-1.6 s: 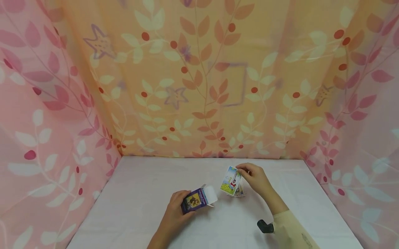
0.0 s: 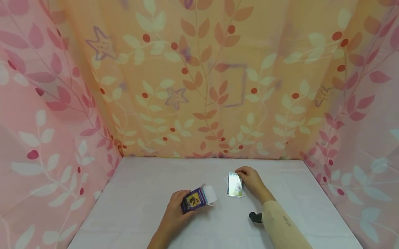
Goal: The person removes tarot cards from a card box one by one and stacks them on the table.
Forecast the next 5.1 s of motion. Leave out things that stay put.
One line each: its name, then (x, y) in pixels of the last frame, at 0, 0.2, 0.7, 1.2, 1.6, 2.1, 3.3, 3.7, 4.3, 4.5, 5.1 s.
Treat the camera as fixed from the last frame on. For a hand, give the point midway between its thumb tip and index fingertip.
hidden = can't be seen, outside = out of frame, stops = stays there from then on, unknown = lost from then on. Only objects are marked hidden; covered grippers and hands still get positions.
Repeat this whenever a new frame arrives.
right hand: (237, 174) (236, 174) (235, 175) (235, 176) (236, 176) (234, 174) (215, 193) (210, 198) (208, 201) stops

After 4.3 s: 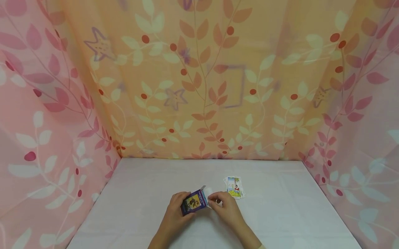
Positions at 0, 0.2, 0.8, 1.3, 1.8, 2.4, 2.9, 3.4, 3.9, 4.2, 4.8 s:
tarot card with printed text: hidden hidden (206, 198) (206, 198) (207, 198) (208, 197) (209, 195) (211, 194) (214, 192) (216, 192) (223, 192)
right hand: (207, 202) (206, 203) (206, 203) (207, 203) (208, 202) (212, 198) (216, 195) (219, 192) (224, 188) (227, 186) (232, 183)

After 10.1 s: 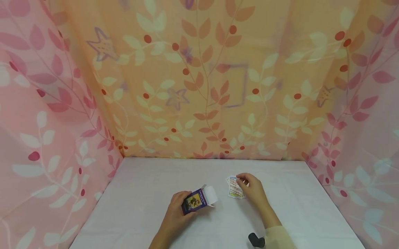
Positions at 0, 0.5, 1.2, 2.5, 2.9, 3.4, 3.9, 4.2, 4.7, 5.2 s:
right hand: (236, 180) (233, 186) (226, 190) (210, 201) (208, 202) (207, 203) (208, 203) (210, 201) (212, 198) (216, 195)

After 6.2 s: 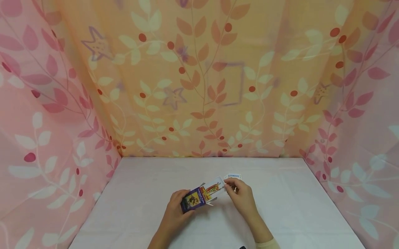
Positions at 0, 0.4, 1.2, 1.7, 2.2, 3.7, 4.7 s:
tarot card with orange and yellow figure: (213, 189) (217, 187) (225, 183) (234, 181) stops
right hand: (224, 186) (228, 184) (237, 176) (243, 172) (240, 171) (236, 172) (235, 173)

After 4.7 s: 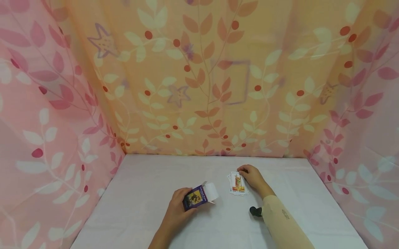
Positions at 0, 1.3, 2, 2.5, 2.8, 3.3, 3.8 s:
right hand: (238, 172) (239, 172) (242, 170) (240, 173) (238, 178) (241, 185) (243, 190)

